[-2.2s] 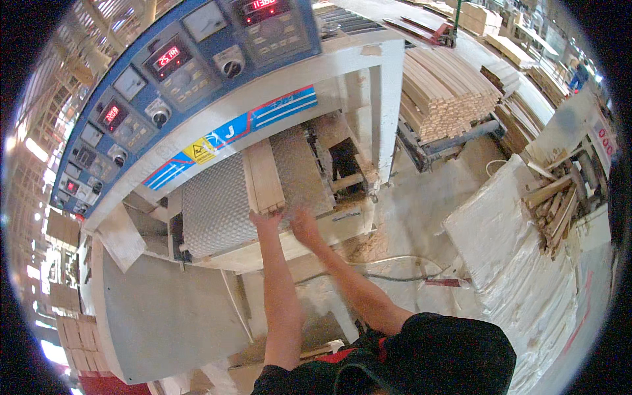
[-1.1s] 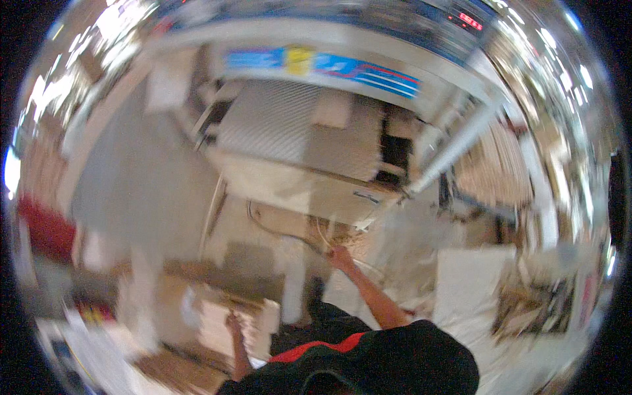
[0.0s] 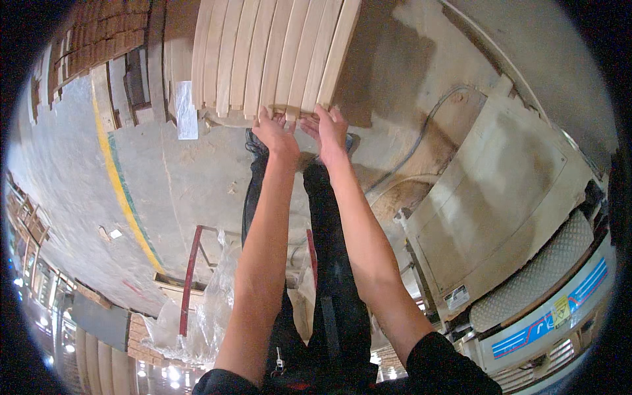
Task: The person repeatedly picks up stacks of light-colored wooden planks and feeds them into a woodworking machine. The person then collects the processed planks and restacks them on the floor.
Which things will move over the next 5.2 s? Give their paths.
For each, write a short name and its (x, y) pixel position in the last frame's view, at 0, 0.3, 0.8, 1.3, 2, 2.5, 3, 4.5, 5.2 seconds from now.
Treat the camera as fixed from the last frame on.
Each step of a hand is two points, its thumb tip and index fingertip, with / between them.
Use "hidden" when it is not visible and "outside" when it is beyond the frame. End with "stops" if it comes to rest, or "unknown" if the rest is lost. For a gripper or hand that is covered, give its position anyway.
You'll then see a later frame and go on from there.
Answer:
bundle of light wooden planks: (304, 51) (317, 46) (312, 49) (309, 50) (314, 46) (319, 48) (309, 60) (508, 330) outside
left hand: (263, 107)/(261, 113) (285, 111)/(271, 118) (254, 128)/(277, 116) (257, 118)/(284, 108) (277, 106)/(283, 109) (281, 91)/(288, 91) (280, 126)/(283, 123) (495, 271)/(518, 236) (538, 371)/(534, 364)
right hand: (318, 105)/(321, 106) (325, 112)/(331, 111) (294, 102)/(347, 88) (301, 88)/(352, 74) (310, 90)/(341, 82) (322, 88)/(337, 80) (314, 111)/(332, 103) (376, 340)/(446, 316) (463, 388)/(465, 372)

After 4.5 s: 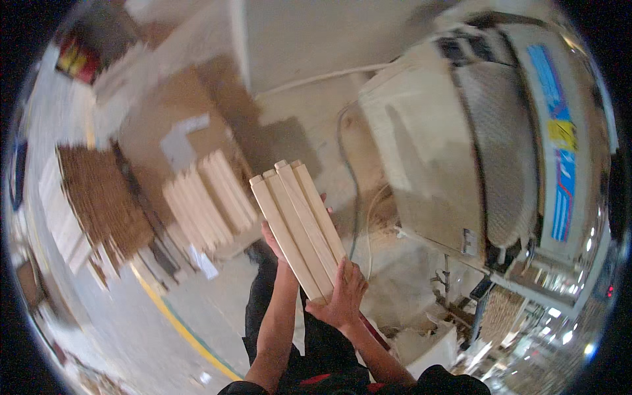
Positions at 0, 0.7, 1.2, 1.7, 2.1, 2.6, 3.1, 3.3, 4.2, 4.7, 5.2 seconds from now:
bundle of light wooden planks: (298, 229) (550, 241) (530, 222) (519, 172) (520, 167) (528, 150) (518, 177) hidden hidden hidden hidden
bundle of light wooden planks: hidden hidden hidden hidden hidden hidden (200, 216) (200, 216) (192, 215) (196, 223) (238, 231)
left hand: (254, 221)/(295, 188) (534, 188)/(545, 186) (512, 178)/(520, 195) (468, 168)/(479, 186) (479, 163)/(484, 185) (387, 142)/(406, 153) (238, 279)/(237, 277) (221, 273)/(222, 276) (213, 253)/(223, 249) (199, 252)/(212, 241) (205, 257)/(219, 211)
right hand: (305, 299)/(340, 257) (509, 288)/(504, 275) (477, 243)/(502, 244) (491, 172)/(507, 195) (489, 161)/(503, 188) (494, 149)/(509, 166) (309, 264)/(311, 248) (268, 257)/(270, 243) (216, 240)/(226, 213) (224, 255)/(229, 223) (337, 258)/(338, 230)

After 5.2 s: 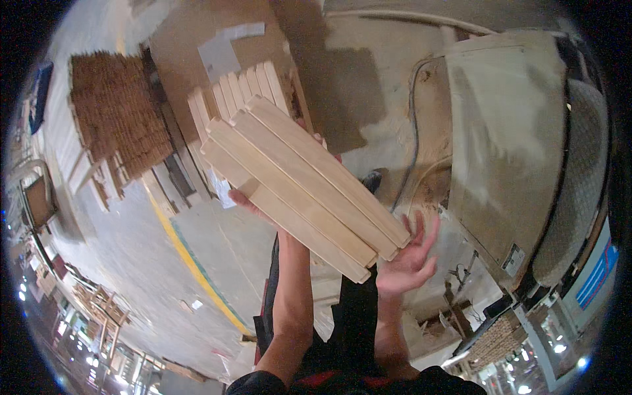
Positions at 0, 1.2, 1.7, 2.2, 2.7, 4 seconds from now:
bundle of light wooden planks: (303, 188) (581, 305) (579, 246) (586, 228) (580, 224) hidden
left hand: (228, 200)/(269, 133) (599, 268)/(593, 265) (567, 228)/(558, 229) (581, 212)/(573, 215) (358, 174)/(358, 171) (275, 148)/(251, 144)
right hand: (421, 260)/(429, 217) (524, 324)/(553, 311) (570, 234)/(567, 257) (577, 212)/(573, 235) (554, 216)/(562, 234) (279, 155)/(304, 129)

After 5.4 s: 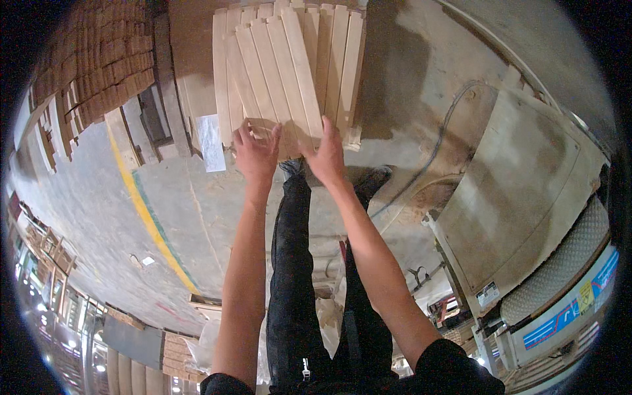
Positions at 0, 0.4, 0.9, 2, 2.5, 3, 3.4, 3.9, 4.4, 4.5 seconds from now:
bundle of light wooden planks: (269, 81) (267, 76) (265, 76) (548, 345) (557, 309) (556, 299) (554, 311) hidden hidden hidden
left hand: (282, 128)/(243, 120) (312, 124)/(260, 103) (231, 168)/(217, 167) (541, 322)/(530, 319) (542, 286)/(534, 295) (505, 250)/(499, 251) (428, 212)/(427, 205) (250, 139)/(261, 138) (269, 133)/(280, 132) (270, 133)/(281, 129)
right hand: (303, 140)/(326, 120) (321, 128)/(327, 124) (255, 137)/(304, 96) (534, 315)/(525, 326) (555, 277)/(542, 295) (556, 272)/(542, 287) (547, 269)/(551, 277) (317, 116)/(337, 104) (299, 111)/(340, 90) (293, 113)/(343, 90)

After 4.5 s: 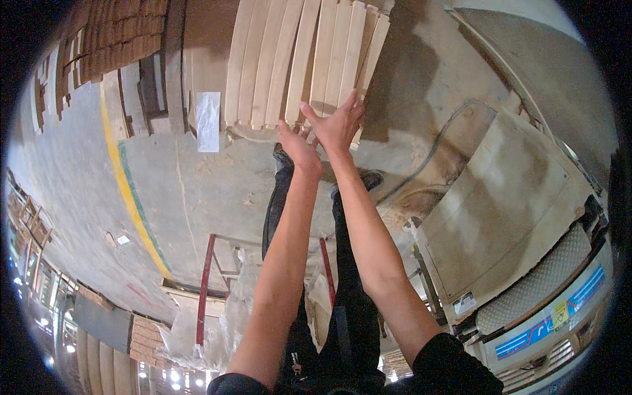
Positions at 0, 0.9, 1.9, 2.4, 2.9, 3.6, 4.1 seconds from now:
bundle of light wooden planks: (331, 61) (382, 199) (522, 355) (523, 318) (528, 307) hidden hidden
bundle of light wooden planks: hidden hidden hidden hidden hidden (285, 62) (248, 68)
left hand: (277, 122)/(287, 121) (326, 168)/(383, 145) (537, 347)/(530, 348) (529, 309)/(519, 311) (525, 296)/(513, 302) (301, 176)/(277, 166) (249, 109)/(233, 109)
right hand: (305, 106)/(359, 91) (349, 257)/(400, 224) (490, 368)/(500, 368) (525, 312)/(511, 320) (534, 296)/(519, 307) (431, 244)/(436, 232) (276, 84)/(313, 82)

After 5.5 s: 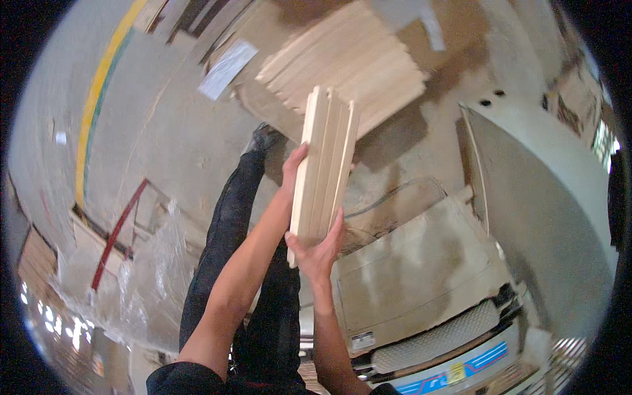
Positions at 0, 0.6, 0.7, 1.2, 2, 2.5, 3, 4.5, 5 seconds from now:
bundle of light wooden planks: (324, 168) (431, 382) (422, 388) (429, 365) (430, 366) hidden hidden hidden hidden
bundle of light wooden planks: hidden hidden hidden hidden (381, 104) (381, 104) (384, 96) (381, 96) (394, 92)
left hand: (305, 142)/(339, 143) (417, 356)/(408, 358) (412, 364)/(403, 368) (432, 338)/(420, 340) (373, 216)/(368, 216) (277, 136)/(279, 140) (309, 113)/(299, 119) (316, 122)/(310, 130) (317, 123)/(298, 131)
right hand: (289, 236)/(343, 209) (407, 369)/(399, 377) (408, 371)/(393, 381) (436, 354)/(414, 361) (432, 344)/(426, 353) (349, 182)/(358, 178) (342, 124)/(351, 128) (382, 107)/(383, 112) (358, 128)/(362, 128)

